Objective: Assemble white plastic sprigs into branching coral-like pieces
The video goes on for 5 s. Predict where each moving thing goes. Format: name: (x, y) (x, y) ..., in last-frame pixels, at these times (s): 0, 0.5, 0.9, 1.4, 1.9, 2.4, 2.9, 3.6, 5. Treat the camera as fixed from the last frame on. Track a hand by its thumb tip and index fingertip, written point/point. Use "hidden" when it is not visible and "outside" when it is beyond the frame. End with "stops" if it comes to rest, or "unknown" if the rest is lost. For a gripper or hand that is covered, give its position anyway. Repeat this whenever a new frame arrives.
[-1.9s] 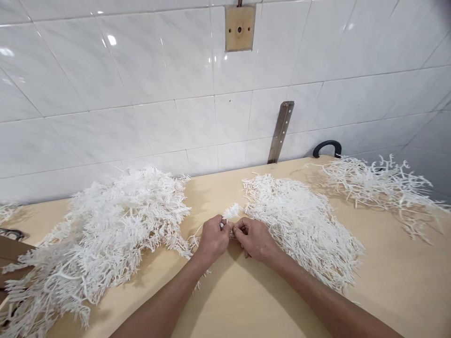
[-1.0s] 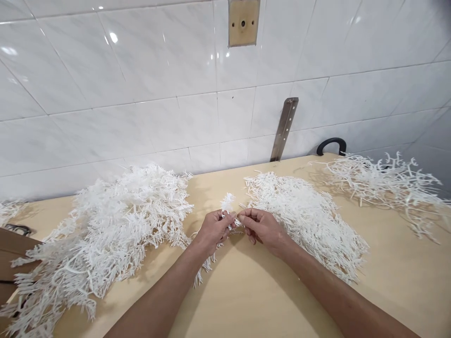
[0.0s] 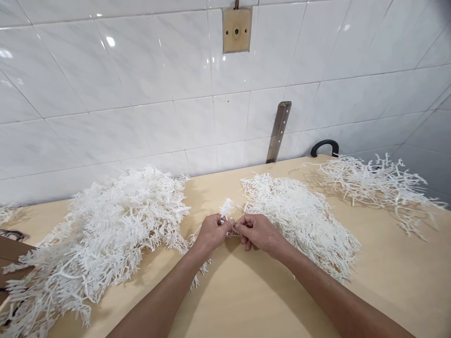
white plastic branching sprig: (225, 211) (229, 213) (225, 207) (222, 209) (222, 209) (223, 211) (227, 209) (219, 211) (228, 221)
left hand: (234, 220)/(228, 229) (232, 222)/(227, 229) (229, 215)/(226, 223) (230, 215)/(227, 224) (229, 216)/(226, 224) (230, 218)/(227, 225) (236, 217)/(231, 226) (240, 218)/(240, 220) (248, 231)/(239, 233)
right hand: (236, 228)/(238, 233) (239, 232)/(242, 239) (238, 225)/(239, 227) (235, 224)/(237, 228) (234, 227)/(233, 231) (236, 233)/(236, 235) (245, 220)/(244, 222) (262, 202)/(256, 199) (237, 214)/(239, 216)

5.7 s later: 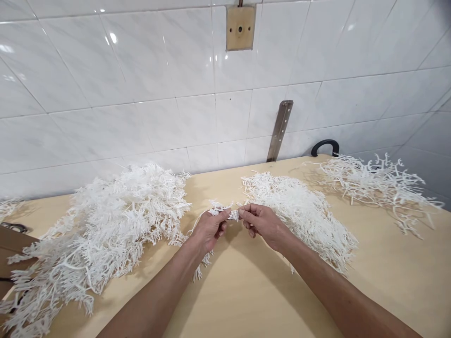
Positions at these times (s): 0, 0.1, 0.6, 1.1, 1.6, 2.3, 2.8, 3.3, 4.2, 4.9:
left hand: (235, 209)/(225, 220) (235, 209)/(226, 219) (238, 212)/(232, 221) (239, 212)/(231, 224) (238, 214)/(230, 225) (241, 222)/(233, 225) (241, 218)/(229, 226) (240, 211)/(225, 224) (238, 210)/(230, 221) (243, 213)/(233, 226)
right hand: (238, 211)/(240, 217) (238, 211)/(240, 219) (241, 214)/(242, 219) (245, 217)/(245, 223) (245, 218)/(245, 224) (243, 222)/(243, 229) (244, 222)/(242, 229) (247, 221)/(248, 223) (251, 217)/(249, 214) (243, 220)/(242, 223)

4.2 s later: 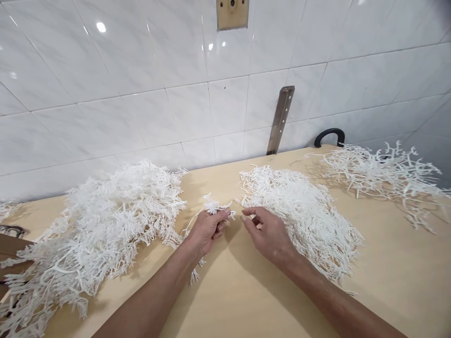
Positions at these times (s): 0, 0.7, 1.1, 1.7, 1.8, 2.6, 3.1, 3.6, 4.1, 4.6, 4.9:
left hand: (233, 209)/(225, 221) (238, 212)/(229, 225) (241, 214)/(228, 226) (239, 213)/(228, 227) (239, 213)/(228, 227) (240, 213)/(228, 228) (240, 213)/(228, 226) (242, 213)/(231, 225) (235, 208)/(231, 220) (241, 210)/(233, 224) (240, 211)/(234, 225)
right hand: (247, 215)/(245, 212) (239, 218)/(239, 221) (239, 220)/(238, 222) (239, 218)/(236, 221) (238, 218)/(236, 221) (239, 217)/(242, 225) (239, 218)/(241, 225) (251, 214)/(253, 216) (263, 196)/(255, 201) (239, 215)/(239, 220) (240, 216)/(243, 214)

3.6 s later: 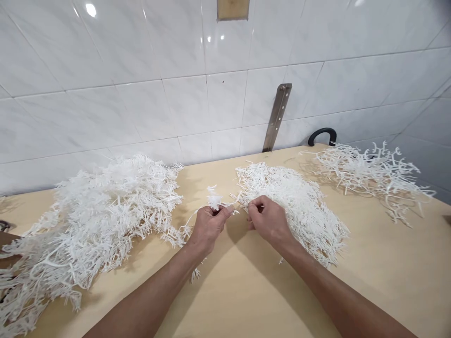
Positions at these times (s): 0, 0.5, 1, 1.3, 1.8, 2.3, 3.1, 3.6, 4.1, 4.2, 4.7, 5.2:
right hand: (247, 208)/(248, 211) (259, 191)/(251, 196) (235, 209)/(235, 214) (236, 210)/(239, 209) (235, 215)/(236, 217) (235, 211)/(236, 218) (233, 215)/(235, 215) (234, 212)/(236, 217) (245, 208)/(248, 211) (252, 201)/(256, 205) (241, 211)/(239, 211) (238, 213)/(238, 215)

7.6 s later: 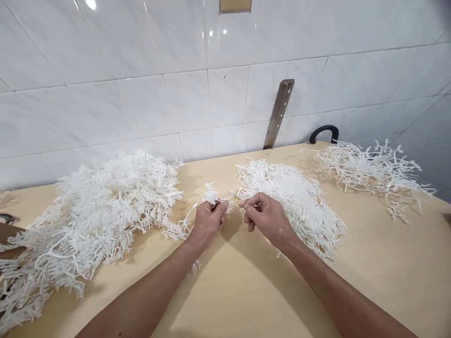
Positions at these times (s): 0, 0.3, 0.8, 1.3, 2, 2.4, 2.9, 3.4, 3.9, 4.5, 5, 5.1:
left hand: (230, 201)/(223, 217) (231, 199)/(223, 215) (233, 203)/(226, 214) (233, 206)/(228, 219) (235, 204)/(231, 216) (235, 205)/(229, 220) (233, 208)/(229, 226) (228, 205)/(222, 218) (230, 201)/(224, 216) (233, 207)/(229, 219) (231, 208)/(223, 219) (231, 208)/(225, 217)
right hand: (244, 209)/(246, 208) (234, 211)/(236, 213) (253, 199)/(251, 195) (234, 215)/(230, 217) (233, 216)/(231, 218) (232, 215)/(232, 220) (233, 219)/(233, 222) (231, 230)/(230, 236) (231, 214)/(234, 217) (235, 218)/(234, 223) (234, 218)/(232, 222) (254, 200)/(252, 202)

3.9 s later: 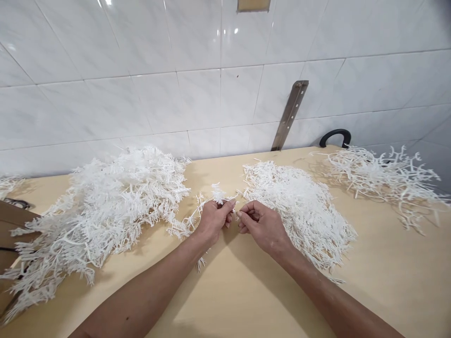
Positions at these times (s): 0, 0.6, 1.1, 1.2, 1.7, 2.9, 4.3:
white plastic branching sprig: (218, 195) (223, 199) (222, 197) (224, 199) (227, 201) (246, 206) (243, 208)
left hand: (239, 199)/(232, 214) (241, 206)/(236, 217) (238, 206)/(230, 217) (239, 207)/(232, 215) (240, 213)/(236, 220) (240, 221)/(246, 210) (251, 213)/(243, 213)
right hand: (239, 213)/(241, 216) (242, 216)/(241, 221) (243, 216)/(241, 220) (263, 200)/(261, 202) (273, 191)/(271, 185) (255, 197)/(252, 202) (253, 200)/(249, 204)

